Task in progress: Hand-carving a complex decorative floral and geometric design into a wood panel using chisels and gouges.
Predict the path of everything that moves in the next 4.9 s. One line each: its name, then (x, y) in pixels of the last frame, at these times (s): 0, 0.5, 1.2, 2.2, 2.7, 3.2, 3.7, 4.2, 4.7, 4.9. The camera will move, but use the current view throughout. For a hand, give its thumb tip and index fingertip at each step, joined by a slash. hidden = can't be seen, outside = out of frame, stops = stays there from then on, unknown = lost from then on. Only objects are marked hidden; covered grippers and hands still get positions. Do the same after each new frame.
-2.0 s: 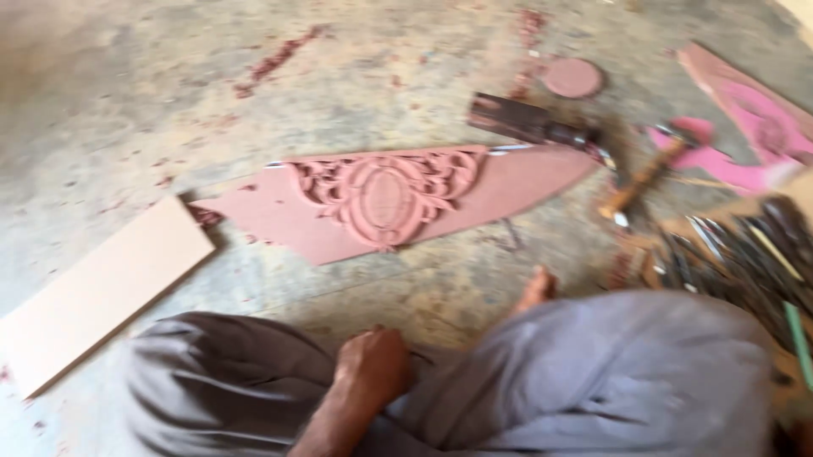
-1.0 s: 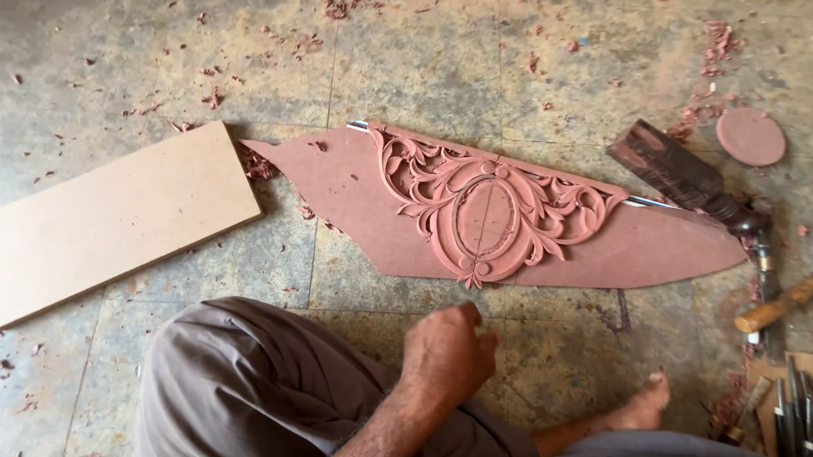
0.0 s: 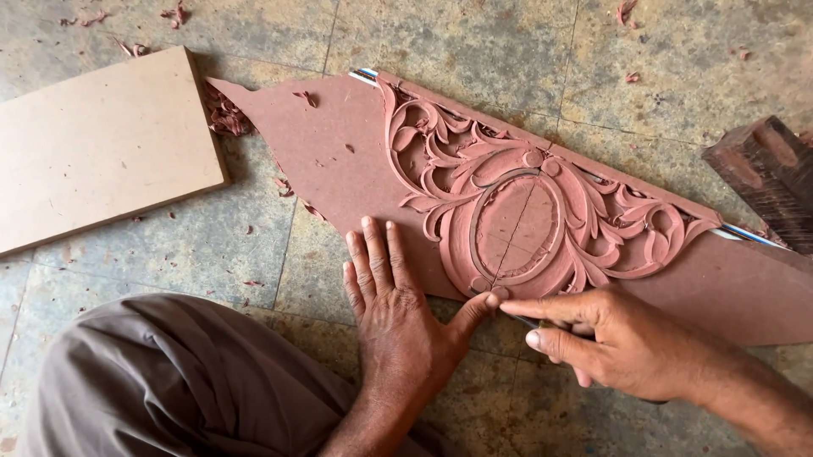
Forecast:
small carving gouge with dark handle: (559, 336) (560, 335) (557, 339) (571, 296) (545, 357) (534, 358) (541, 346) (551, 347) (550, 347) (540, 344)
left hand: (496, 298)/(382, 225) (501, 295)/(383, 223) (490, 290)/(389, 217) (459, 311)/(416, 258) (505, 305)/(525, 335) (496, 303)/(513, 333) (506, 308)/(497, 345) (506, 308)/(473, 330) (499, 303)/(393, 231) (494, 302)/(393, 233)
right hand: (538, 342)/(504, 304) (536, 342)/(502, 304) (517, 342)/(494, 301) (548, 318)/(538, 262) (525, 368)/(510, 316) (515, 367)/(502, 320) (536, 353)/(520, 309) (528, 350)/(511, 316) (526, 347)/(508, 311) (515, 344)/(502, 304)

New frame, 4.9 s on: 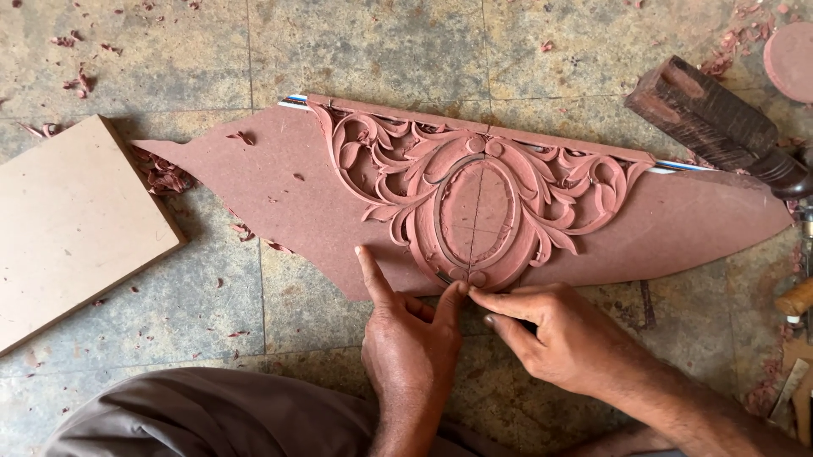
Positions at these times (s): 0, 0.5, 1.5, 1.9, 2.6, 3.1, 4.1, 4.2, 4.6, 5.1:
small carving gouge with dark handle: (511, 319) (527, 319) (542, 281) (503, 311) (495, 311) (479, 312) (470, 321) (463, 322) (451, 309) (451, 318)
left hand: (458, 291)/(345, 252) (469, 293)/(347, 252) (388, 281)/(359, 238) (450, 291)/(342, 189) (455, 271)/(348, 191) (445, 261)/(348, 189) (444, 261)/(352, 190) (443, 260)/(352, 190) (434, 252)/(350, 193) (432, 255)/(361, 200)
right hand: (488, 325)/(467, 290) (508, 323)/(488, 297) (526, 301)/(512, 261) (485, 312)/(475, 273) (470, 317)/(454, 285) (455, 314)/(450, 279) (447, 314)/(444, 275) (446, 311)/(443, 273) (444, 302)/(440, 267) (440, 306)/(436, 269)

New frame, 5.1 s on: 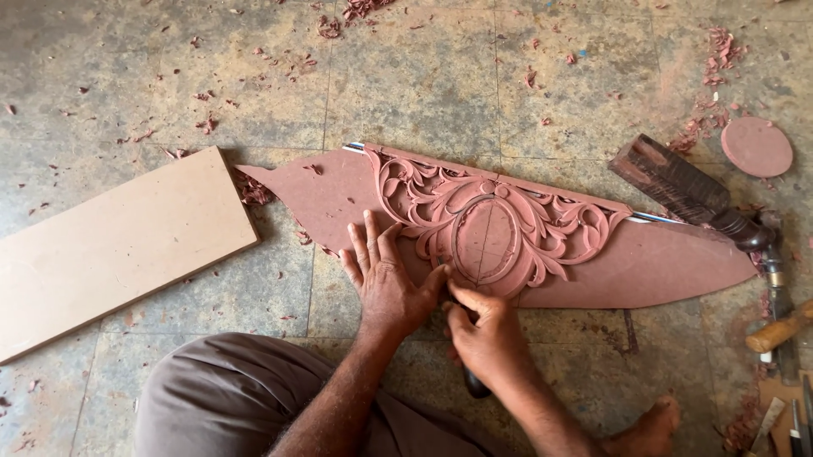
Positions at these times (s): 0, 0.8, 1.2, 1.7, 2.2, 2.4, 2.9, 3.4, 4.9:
small carving gouge with dark handle: (459, 328) (491, 318) (463, 340) (458, 332) (461, 331) (451, 328) (456, 325) stops
left hand: (445, 271)/(392, 223) (426, 261)/(379, 231) (443, 263)/(371, 229) (451, 280)/(397, 235) (451, 276)/(391, 235) (449, 273)/(395, 236) (448, 271)/(390, 236) (445, 272)/(387, 239) (447, 272)/(382, 213)
right hand: (450, 315)/(449, 286) (484, 308)/(490, 277) (457, 327)/(457, 297) (447, 317)/(449, 289) (451, 316)/(453, 288) (444, 313)/(447, 283) (446, 313)/(450, 284) (447, 312)/(451, 285) (451, 307)/(450, 279)

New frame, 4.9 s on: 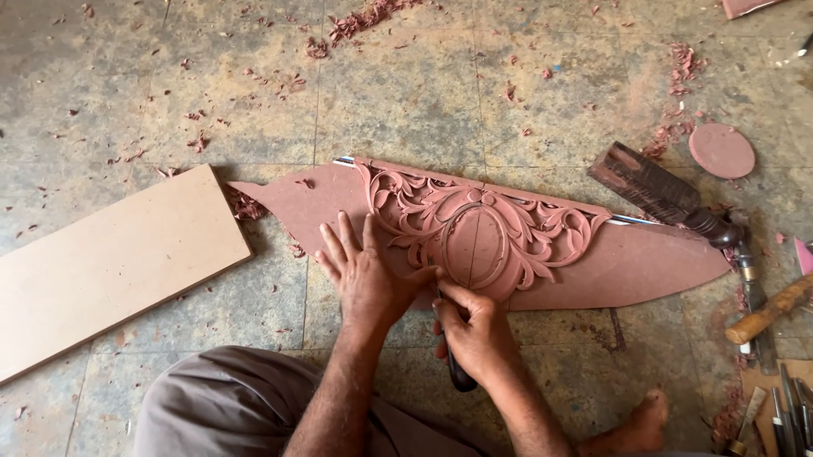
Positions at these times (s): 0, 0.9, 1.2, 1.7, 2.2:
small carving gouge with dark handle: (447, 325) (440, 322) (434, 315) (440, 322) (426, 316)
right hand: (437, 308)/(436, 282) (431, 304)/(434, 278) (426, 298)/(431, 272) (429, 303)/(433, 279) (422, 300)/(429, 271)

